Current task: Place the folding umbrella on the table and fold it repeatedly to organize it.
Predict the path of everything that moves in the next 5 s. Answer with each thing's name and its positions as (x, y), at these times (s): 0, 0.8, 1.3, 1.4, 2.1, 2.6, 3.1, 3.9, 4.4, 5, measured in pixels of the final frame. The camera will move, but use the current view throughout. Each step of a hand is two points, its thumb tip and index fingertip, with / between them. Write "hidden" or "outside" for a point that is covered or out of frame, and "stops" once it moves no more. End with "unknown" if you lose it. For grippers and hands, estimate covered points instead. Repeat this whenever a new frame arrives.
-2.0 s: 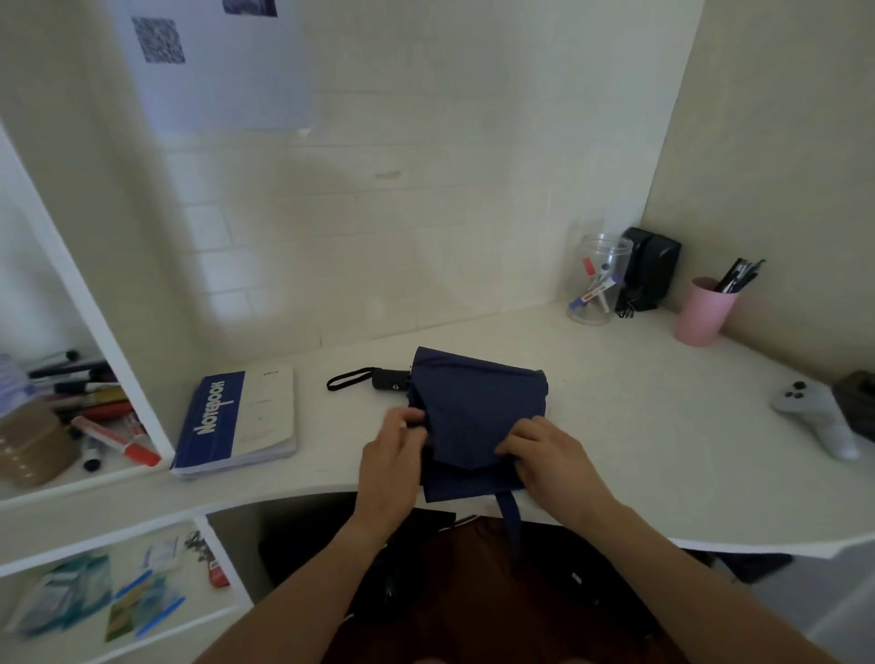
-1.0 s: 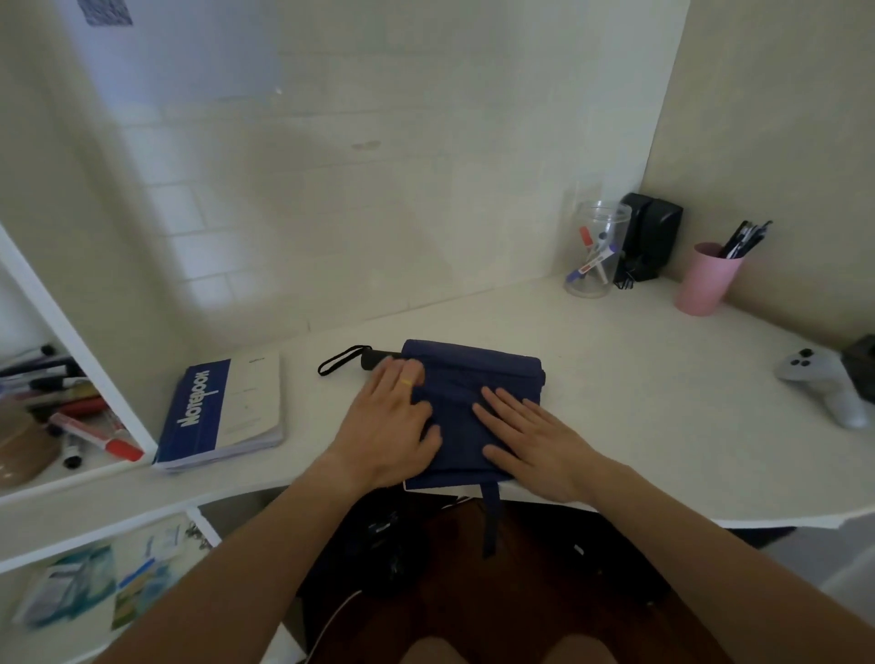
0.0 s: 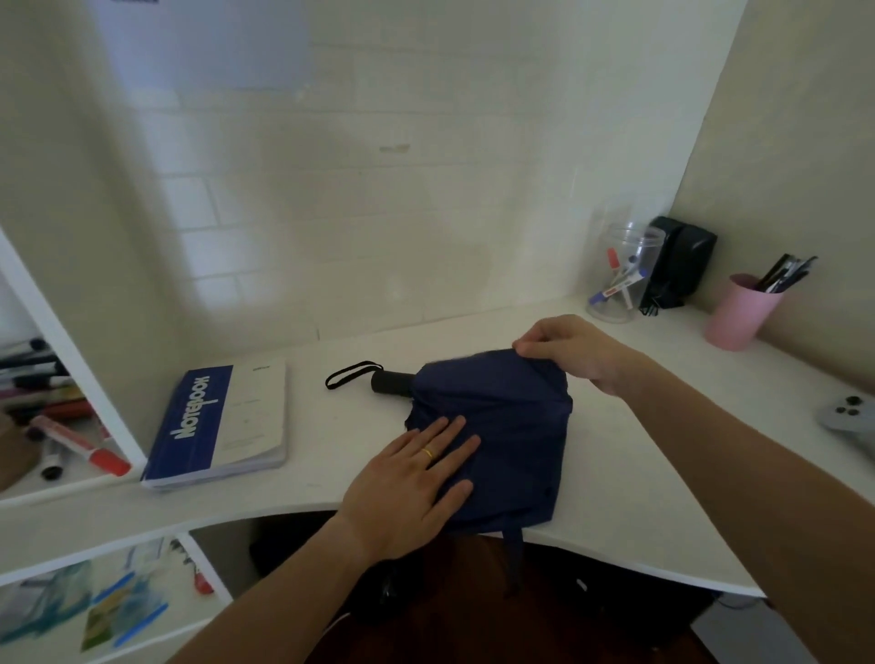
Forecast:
navy blue folding umbrella: (484, 418) (485, 428) (483, 428) (483, 432) (489, 439) (488, 439) (490, 439) (487, 443) (489, 440) (485, 432)
left hand: (468, 480)/(476, 431) (466, 481)/(475, 436) (468, 483)/(475, 437) (466, 482)/(473, 447) (430, 435)/(424, 461) (463, 465)/(436, 464) (446, 457)/(436, 467) (422, 482)/(448, 411) (461, 460)/(478, 451) (482, 499)/(511, 465)
right hand: (519, 351)/(519, 356) (543, 441)/(577, 412) (548, 434)/(552, 422) (538, 443)/(540, 428) (543, 449)/(541, 473) (543, 450)/(543, 459) (548, 478)/(538, 456) (540, 486)/(561, 446) (536, 498)/(531, 483) (502, 391)/(498, 394)

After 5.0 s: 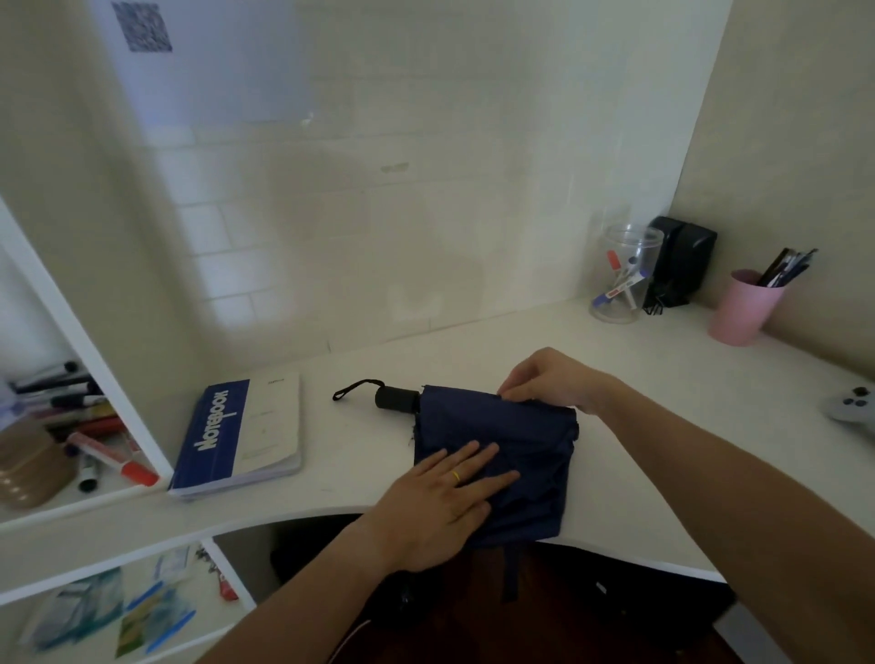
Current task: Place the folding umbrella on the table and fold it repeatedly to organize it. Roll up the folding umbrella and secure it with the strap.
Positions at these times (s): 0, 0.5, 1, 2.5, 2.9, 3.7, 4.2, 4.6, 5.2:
navy blue folding umbrella: (489, 435) (488, 435) (491, 435) (498, 436) (491, 440) (503, 445) (510, 446) (513, 453) (531, 470)
left hand: (488, 500)/(515, 466) (492, 503)/(515, 479) (500, 506)/(531, 477) (498, 515)/(509, 457) (501, 522)/(507, 463) (488, 453)/(490, 428) (480, 457)/(488, 435) (510, 460)/(511, 428) (521, 483)/(514, 451)
right hand: (505, 396)/(501, 398) (521, 438)/(515, 419) (519, 422)/(517, 408) (540, 436)/(529, 418) (538, 441)/(535, 427) (557, 451)/(546, 440) (560, 437)/(543, 407) (569, 463)/(557, 440) (596, 596)/(588, 546)

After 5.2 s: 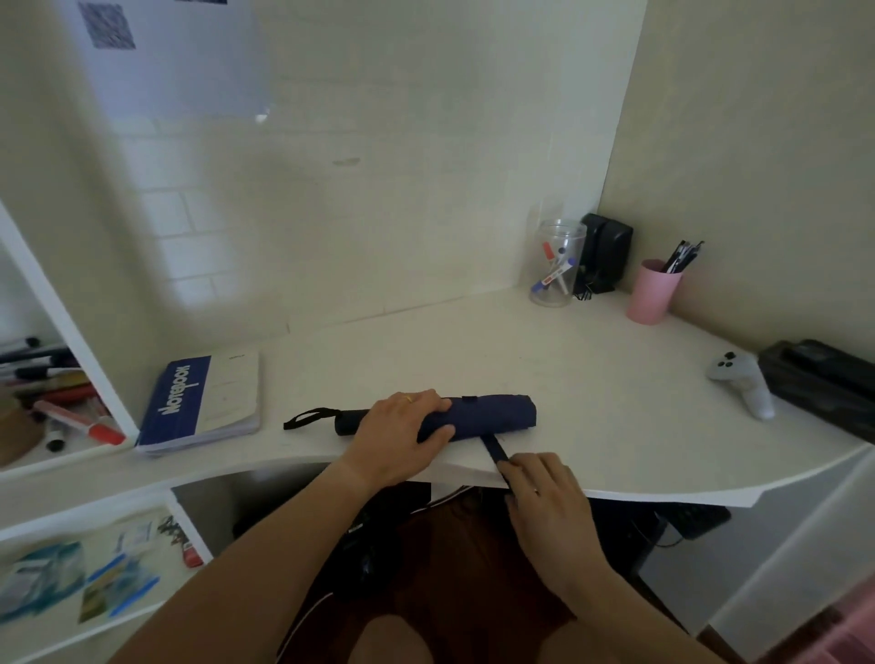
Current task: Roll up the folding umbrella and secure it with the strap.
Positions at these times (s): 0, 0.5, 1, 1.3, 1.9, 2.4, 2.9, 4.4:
navy blue folding umbrella: (459, 418) (465, 423) (461, 429) (461, 427) (470, 425) (501, 327) (514, 308) (757, 471)
left hand: (449, 427)/(446, 403) (455, 435)/(455, 397) (446, 447)/(459, 408) (451, 444)/(459, 406) (456, 444)/(463, 410) (508, 348)/(495, 329) (545, 227)/(531, 240) (724, 413)/(726, 402)
right hand: (509, 516)/(504, 477) (472, 550)/(459, 504) (490, 416)/(485, 409) (496, 416)/(486, 411) (496, 422)/(490, 413) (502, 369)/(556, 296) (509, 384)/(533, 306) outside

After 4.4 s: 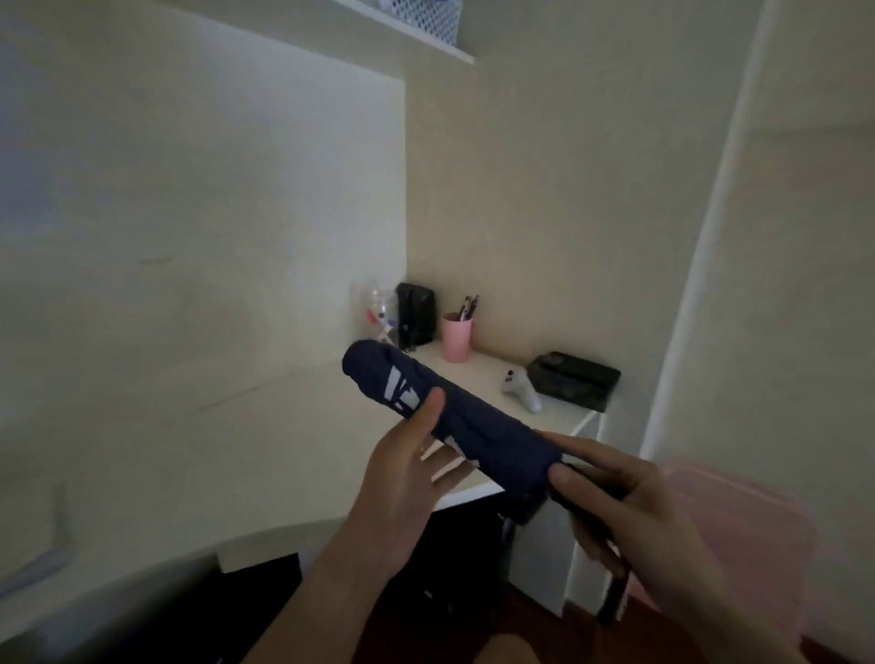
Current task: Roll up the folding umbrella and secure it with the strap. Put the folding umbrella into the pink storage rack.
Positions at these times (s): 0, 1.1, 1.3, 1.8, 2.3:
navy blue folding umbrella: (472, 430) (766, 536) (745, 537) (730, 554) (724, 569)
left hand: (446, 400)/(460, 396) (720, 522)/(726, 502) (707, 529)/(711, 511) (693, 537)/(699, 530) (678, 574)/(700, 569)
right hand: (555, 469)/(533, 435) (826, 566)/(839, 558) (798, 563)/(808, 556) (768, 577)/(781, 580) (744, 594)/(743, 584)

